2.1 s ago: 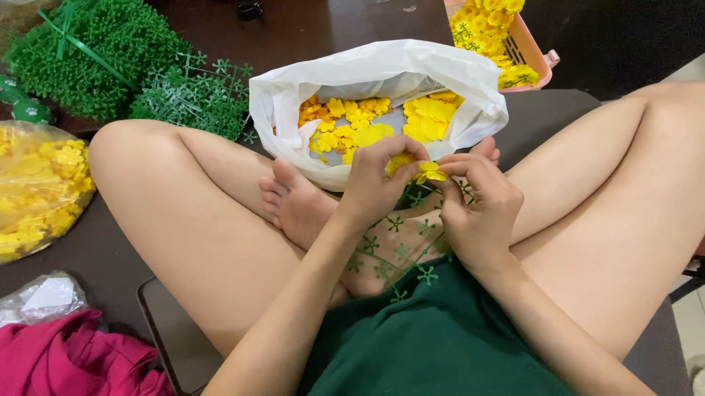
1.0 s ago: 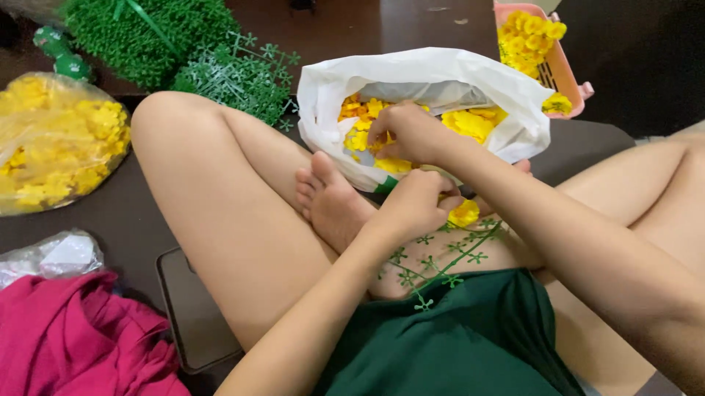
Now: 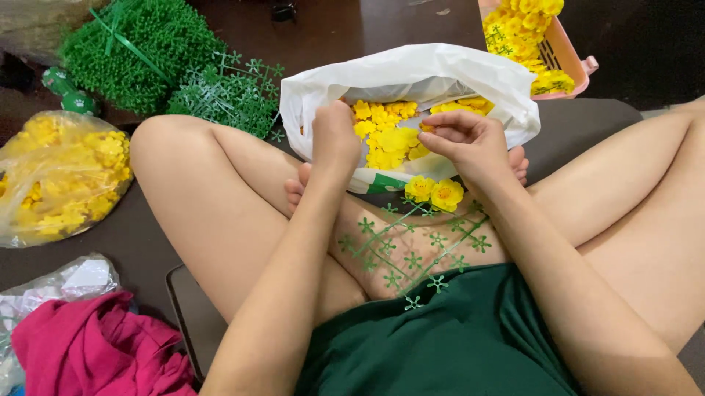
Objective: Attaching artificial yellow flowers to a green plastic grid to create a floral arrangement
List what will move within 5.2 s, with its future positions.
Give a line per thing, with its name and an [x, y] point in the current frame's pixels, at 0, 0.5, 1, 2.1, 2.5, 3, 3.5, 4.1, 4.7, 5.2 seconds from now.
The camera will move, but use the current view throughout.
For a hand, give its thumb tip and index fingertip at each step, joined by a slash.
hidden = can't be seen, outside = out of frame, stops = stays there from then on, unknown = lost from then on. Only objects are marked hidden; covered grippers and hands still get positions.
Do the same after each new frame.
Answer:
yellow artificial flower: hidden [423, 131] [416, 131] [435, 119] [418, 114] [437, 115] [434, 121] [436, 113] [472, 92] [456, 107]
left hand: [346, 131]/[348, 127] [350, 115]/[351, 119] [395, 122]/[393, 118] [389, 148]/[376, 141] [402, 122]/[399, 107] [418, 121]/[423, 110] [420, 122]/[429, 113] [451, 151]/[428, 109] [417, 143]/[412, 134] [395, 108]/[386, 108]
right hand: [419, 136]/[426, 115] [418, 137]/[424, 118] [419, 131]/[423, 124] [430, 129]/[447, 103] [420, 135]/[432, 115] [424, 133]/[430, 122] [425, 129]/[435, 123] [439, 115]/[449, 103] [478, 94]/[480, 93] [452, 113]/[465, 97]

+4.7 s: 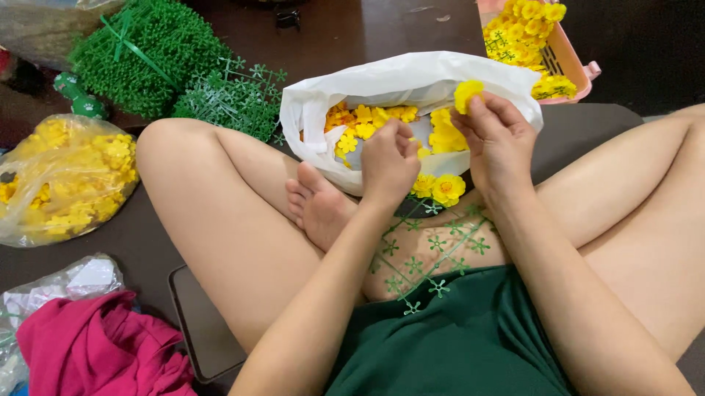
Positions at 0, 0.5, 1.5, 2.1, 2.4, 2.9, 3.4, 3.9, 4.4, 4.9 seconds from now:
yellow artificial flower: [448, 189] [448, 189] [448, 189] [459, 208] [464, 210] [467, 203] [464, 200] hidden hidden hidden
yellow artificial flower: [468, 96] [451, 111] [437, 122] [425, 162] [429, 163] [433, 182] stops
left hand: [415, 146]/[411, 137] [394, 112]/[386, 113] [426, 116]/[431, 111] [417, 199]/[412, 197] [422, 206]/[416, 200] [417, 189]/[427, 173] [421, 180]/[426, 168] [417, 176]/[423, 166] [418, 179]/[425, 169] [422, 183]/[427, 176]
right hand: [474, 97]/[476, 97] [449, 116]/[462, 101] [429, 126]/[451, 101] [428, 167]/[433, 156] [426, 173]/[433, 156] [429, 184]/[438, 173] [430, 184]/[439, 174] [432, 180]/[442, 170] [435, 189]/[443, 177] [433, 186]/[440, 172]

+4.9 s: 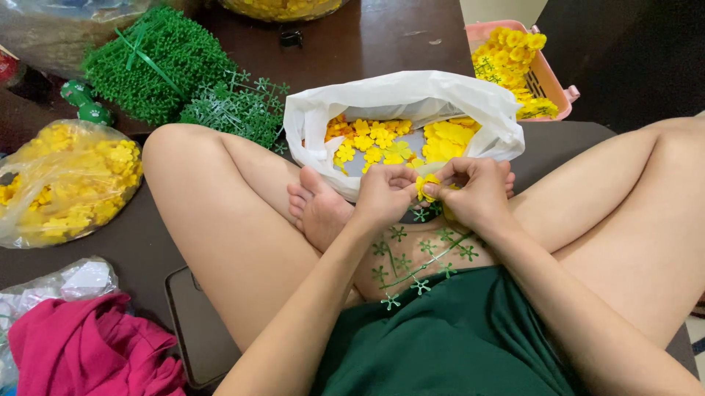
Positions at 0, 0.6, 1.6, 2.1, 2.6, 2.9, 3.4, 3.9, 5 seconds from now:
green plastic grid: [414, 244] [388, 258] stops
yellow artificial flower: [426, 187] [390, 210] stops
left hand: [417, 189]/[422, 182] [338, 155]/[339, 159] [351, 189]/[331, 187] [352, 160]/[352, 160] [355, 156]/[351, 154] [359, 158]/[357, 155] [370, 142]/[357, 142] [364, 146]/[352, 141] [366, 143]/[357, 131]
right hand: [427, 191]/[434, 178] [391, 193]/[388, 183] [345, 162]/[350, 156] [429, 158]/[436, 141] [438, 157]/[441, 146] stops

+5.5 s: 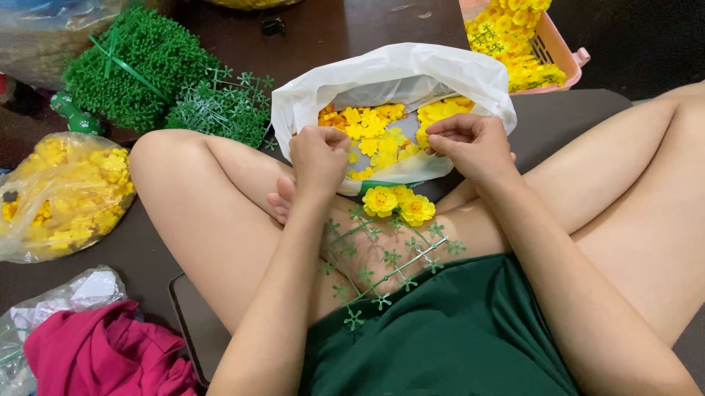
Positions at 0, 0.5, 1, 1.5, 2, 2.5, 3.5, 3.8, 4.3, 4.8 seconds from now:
yellow artificial flower: hidden [416, 129] [407, 139] [409, 140] [410, 134] [423, 150] [403, 135] [410, 131] [412, 143] [419, 149]
left hand: [345, 145]/[346, 140] [362, 130]/[360, 126] [401, 134]/[401, 129] [400, 140]/[404, 132] [347, 144]/[327, 135] [274, 135]/[277, 129] [398, 130]/[396, 127] [403, 131]/[405, 127] [406, 133]/[413, 128] [411, 138]/[418, 134]
right hand: [432, 143]/[433, 131] [413, 138]/[416, 114] [405, 142]/[409, 135] [417, 134]/[426, 131] [409, 141]/[421, 119] [422, 153]/[426, 147] [405, 155]/[411, 138] [408, 152]/[413, 137] [416, 143]/[423, 131] [422, 140]/[432, 133]

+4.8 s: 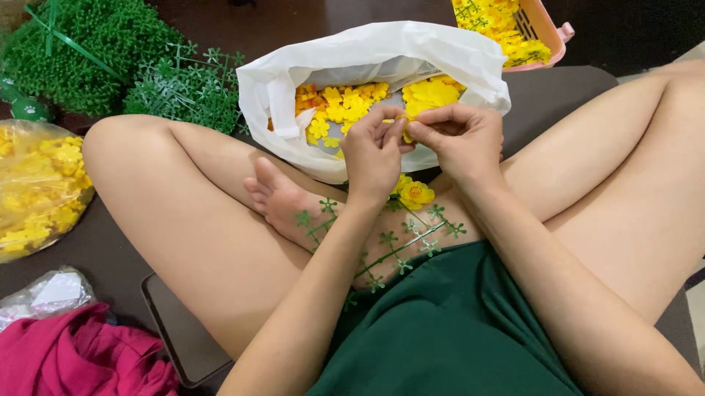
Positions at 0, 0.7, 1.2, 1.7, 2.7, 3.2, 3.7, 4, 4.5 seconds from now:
green plastic grid: [379, 235] [379, 235] [379, 235] [379, 235] [379, 235] [382, 223] [396, 219] [381, 200] [382, 207]
yellow artificial flower: [416, 195] [416, 195] [416, 195] [416, 195] [416, 195] [416, 195] [425, 165] [377, 120] [391, 128]
yellow artificial flower: [375, 187] [375, 187] [375, 187] [375, 187] [375, 187] [380, 185] [377, 161] [337, 145] [349, 155]
yellow artificial flower: [408, 132] [410, 141] [424, 118] [403, 111] [408, 121] [415, 110] [468, 79] [380, 167] [381, 172]
left hand: [399, 120]/[406, 116] [405, 131]/[408, 133] [374, 138]/[377, 118] [384, 104]/[387, 103] [392, 115]/[400, 112] [410, 198]/[368, 186] [396, 202]/[367, 175] [366, 157]/[355, 153] [373, 177]/[367, 162]
right hand: [411, 122]/[421, 114] [416, 129]/[426, 121] [418, 117]/[428, 101] [402, 127]/[414, 111] [406, 125]/[423, 115] [422, 120]/[432, 100] [460, 90]/[476, 58] [375, 180]/[387, 159] [378, 179]/[388, 167]

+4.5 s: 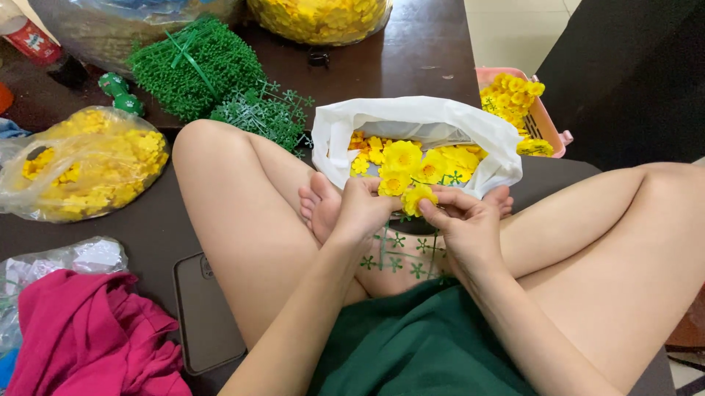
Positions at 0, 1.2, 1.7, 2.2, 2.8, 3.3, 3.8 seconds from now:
green plastic grid: [413, 229] [410, 230] [412, 228] [414, 222] [421, 270] stops
yellow artificial flower: [431, 168] [435, 173] [441, 172] [453, 176] [485, 267] stops
yellow artificial flower: [393, 183] [400, 188] [400, 193] [417, 181] [457, 235] stops
yellow artificial flower: [419, 199] [421, 200] [423, 199] [427, 196] [453, 260] stops
left hand: [415, 199]/[410, 188] [415, 204]/[407, 188] [419, 203]/[414, 186] [406, 200]/[426, 181] [410, 219]/[420, 199] [379, 202]/[374, 206] [359, 154]/[360, 142]
right hand: [420, 199]/[428, 193] [426, 203]/[435, 194] [422, 196]/[430, 189] [501, 155]/[509, 158] [451, 181]/[456, 176] [387, 168]/[387, 166] [366, 133]/[365, 129]

